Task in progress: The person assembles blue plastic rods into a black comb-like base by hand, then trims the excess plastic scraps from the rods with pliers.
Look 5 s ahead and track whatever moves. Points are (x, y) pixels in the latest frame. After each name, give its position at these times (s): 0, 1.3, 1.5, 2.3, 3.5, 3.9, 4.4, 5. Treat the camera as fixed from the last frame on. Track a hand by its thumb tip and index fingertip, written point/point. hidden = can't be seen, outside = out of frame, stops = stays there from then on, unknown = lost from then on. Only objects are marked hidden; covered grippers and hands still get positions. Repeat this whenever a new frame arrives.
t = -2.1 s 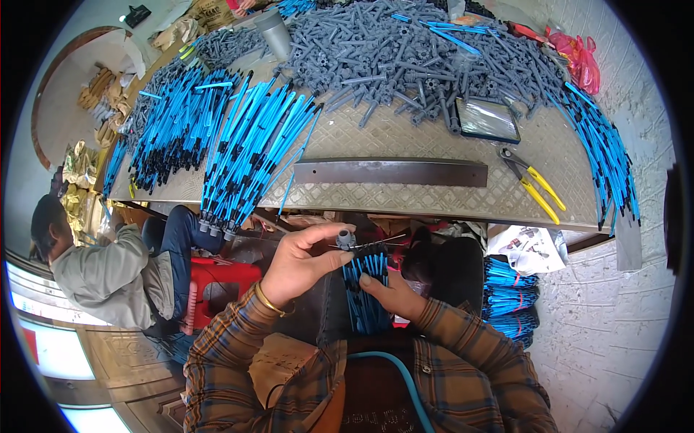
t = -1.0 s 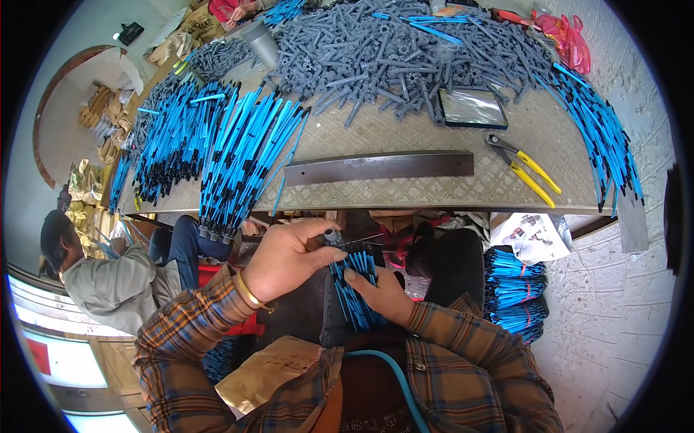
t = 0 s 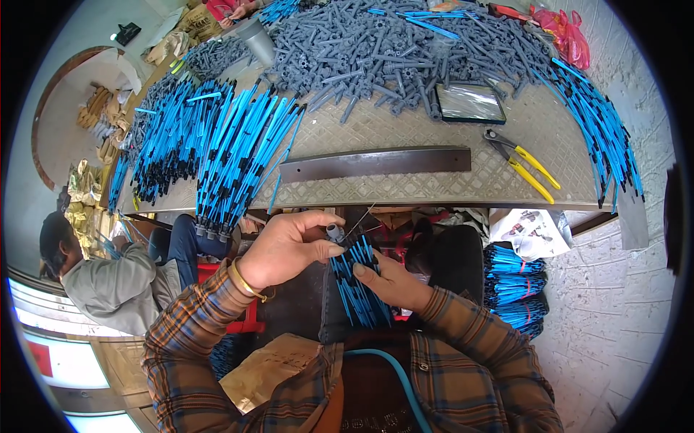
left hand: (338, 251)/(345, 227) (347, 264)/(358, 243) (353, 264)/(360, 230) (349, 269)/(363, 221) (363, 249)/(357, 217) (352, 248)/(352, 220) (359, 252)/(355, 220) (342, 243)/(341, 223)
right hand: (355, 270)/(346, 262) (362, 275)/(349, 282) (364, 272)/(350, 273) (369, 279)/(365, 287) (364, 274)/(372, 273) (366, 274)/(374, 266) (360, 276)/(368, 272) (362, 282)/(364, 266)

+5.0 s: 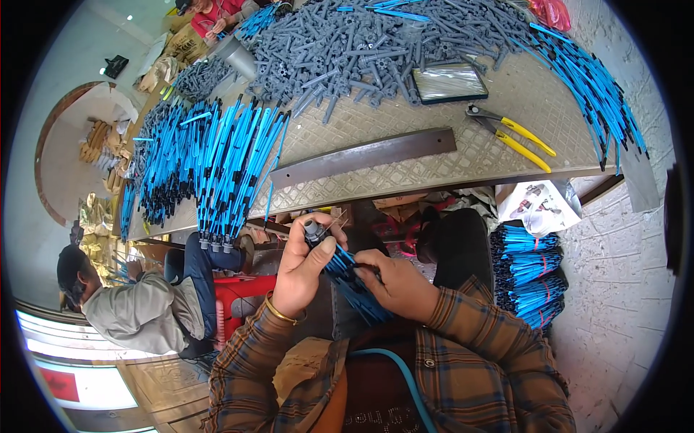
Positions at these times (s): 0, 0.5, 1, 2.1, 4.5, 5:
blue rod assembly with grey hub: (340, 266) (331, 266) (333, 270) (325, 282) (332, 291) (339, 280)
left hand: (331, 240)/(330, 220) (308, 237)/(320, 222) (320, 247)/(320, 231) (319, 263)/(308, 254) (334, 297)/(319, 256) (326, 289)/(308, 249)
right hand: (359, 277)/(360, 260) (350, 272)/(349, 259) (351, 288)/(349, 273) (348, 311)/(338, 275) (345, 299)/(337, 286) (517, 159)/(525, 139)

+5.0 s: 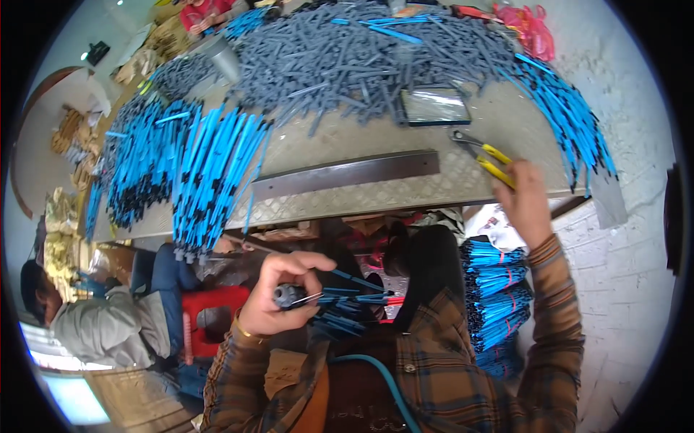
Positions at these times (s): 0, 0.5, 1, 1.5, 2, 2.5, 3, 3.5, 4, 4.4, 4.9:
blue rod assembly with grey hub: (331, 303) (332, 311) (335, 323) (334, 324) (335, 325) (325, 319) (336, 321) (344, 321) (334, 314) (340, 315) (327, 310)
yellow-handled pliers: (486, 157) (482, 189) (387, 321) (376, 322) (376, 320) (350, 319) (378, 310) (385, 313) (412, 256) (438, 251) (528, 165)
left hand: (315, 311)/(301, 272) (328, 314)/(318, 278) (333, 322)/(325, 285) (330, 325)/(320, 288) (330, 328)/(324, 294) (320, 313)/(311, 287) (329, 318)/(325, 295) (338, 316)/(338, 294) (329, 311)/(320, 287) (334, 312)/(330, 287) (321, 308)/(316, 276)
right hand: (497, 187)/(505, 170) (497, 220)/(495, 227) (414, 335)/(409, 341) (404, 337)/(404, 342) (399, 341)/(405, 336) (358, 340)/(357, 332) (398, 330)/(396, 316) (408, 328)/(404, 329) (420, 286)/(414, 277) (462, 262)/(460, 250) (533, 185)/(538, 172)

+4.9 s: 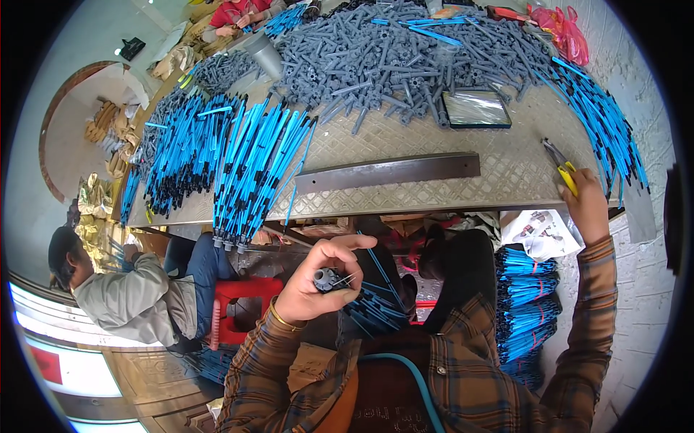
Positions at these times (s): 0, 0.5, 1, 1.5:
blue rod assembly with grey hub: (362, 298) (353, 295) (317, 307) (315, 307)
left hand: (356, 295)/(355, 262) (345, 299)/(338, 257) (310, 316)/(299, 275) (297, 312)/(304, 294)
right hand: (569, 189)/(573, 176) (464, 255)/(458, 243) (334, 307)/(333, 296) (336, 306)/(336, 295)

